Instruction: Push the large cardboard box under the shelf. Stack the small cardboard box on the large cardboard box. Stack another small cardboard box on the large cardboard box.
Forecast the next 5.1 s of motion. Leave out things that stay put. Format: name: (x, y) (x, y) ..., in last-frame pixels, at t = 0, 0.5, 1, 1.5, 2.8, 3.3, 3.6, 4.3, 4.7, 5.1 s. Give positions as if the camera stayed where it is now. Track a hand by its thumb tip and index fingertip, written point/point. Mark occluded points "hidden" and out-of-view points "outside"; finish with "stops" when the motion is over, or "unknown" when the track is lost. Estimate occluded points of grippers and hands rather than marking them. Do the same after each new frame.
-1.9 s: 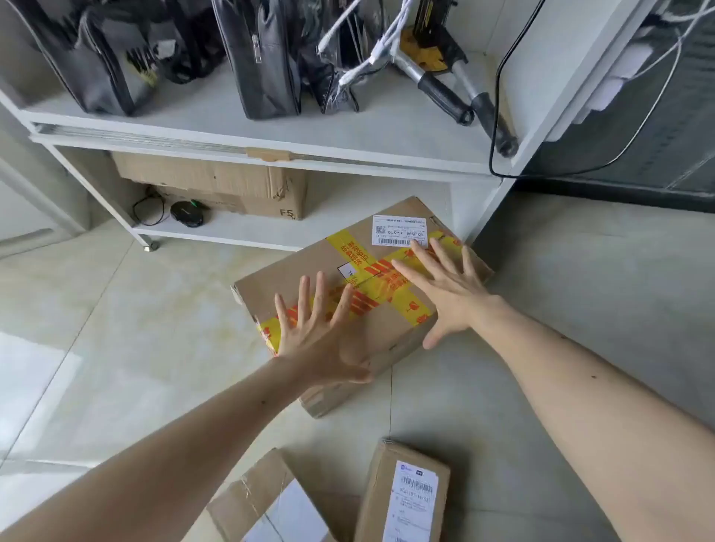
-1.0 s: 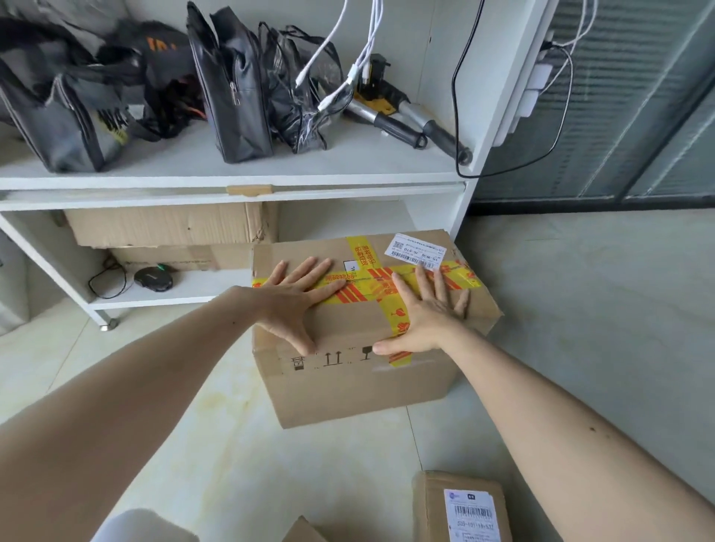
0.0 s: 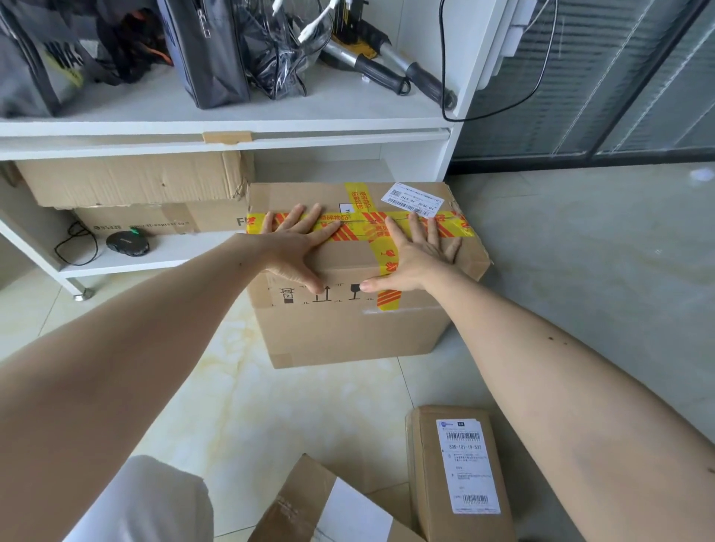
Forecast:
small cardboard box with clear tape and white logo: (333, 514) (333, 514) outside (321, 462) (307, 193) stops
small cardboard box with blue print: (460, 472) (460, 472) (460, 472) (460, 472) (460, 472) (460, 472) (460, 472) (464, 455) (549, 386) (578, 241)
left hand: (320, 292)/(338, 219) (318, 344)/(275, 283) (328, 508)/outside (303, 427)/(228, 410) (312, 165)/(297, 149) (460, 196)/(453, 145) (478, 369)/(458, 326) (461, 454)/(415, 396) (535, 381)/(488, 309) (556, 245)/(492, 160)
right hand: (360, 288)/(390, 216) (351, 338)/(367, 273) (315, 516)/(335, 465) (311, 419)/(344, 365) (341, 172)/(354, 153) (463, 203)/(483, 192) (476, 359)/(501, 333) (457, 439)/(496, 411) (548, 367)/(603, 338) (575, 215)/(639, 170)

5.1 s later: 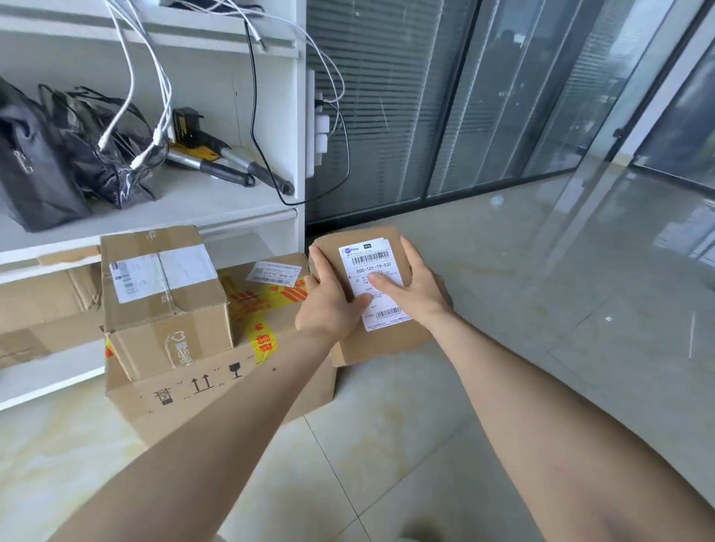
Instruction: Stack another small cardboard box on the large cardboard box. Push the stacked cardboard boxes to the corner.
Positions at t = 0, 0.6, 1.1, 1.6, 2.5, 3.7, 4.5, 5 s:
large cardboard box with yellow tape: (229, 363) (229, 363) (229, 363) (229, 363) (241, 374) (380, 318) (396, 232) (378, 203)
small cardboard box with clear tape and white logo: (165, 296) (165, 296) (165, 296) (178, 295) (181, 294) (366, 257) (371, 196) (352, 171)
small cardboard box with blue print: (371, 293) (279, 265) (274, 263) (267, 266) (273, 269) (430, 242) (424, 176) (397, 154)
left hand: (367, 295)/(309, 245) (259, 249)/(215, 216) (232, 240)/(180, 187) (182, 318)/(152, 277) (153, 437)/(133, 356) (309, 335)/(318, 286) (351, 225)/(353, 204) (341, 196)/(342, 170)
right hand: (367, 274)/(403, 234) (276, 233)/(301, 216) (316, 237)/(329, 231) (295, 253)/(297, 237) (309, 346)/(315, 285) (442, 343)/(462, 294) (434, 247)/(444, 213) (409, 216)/(415, 187)

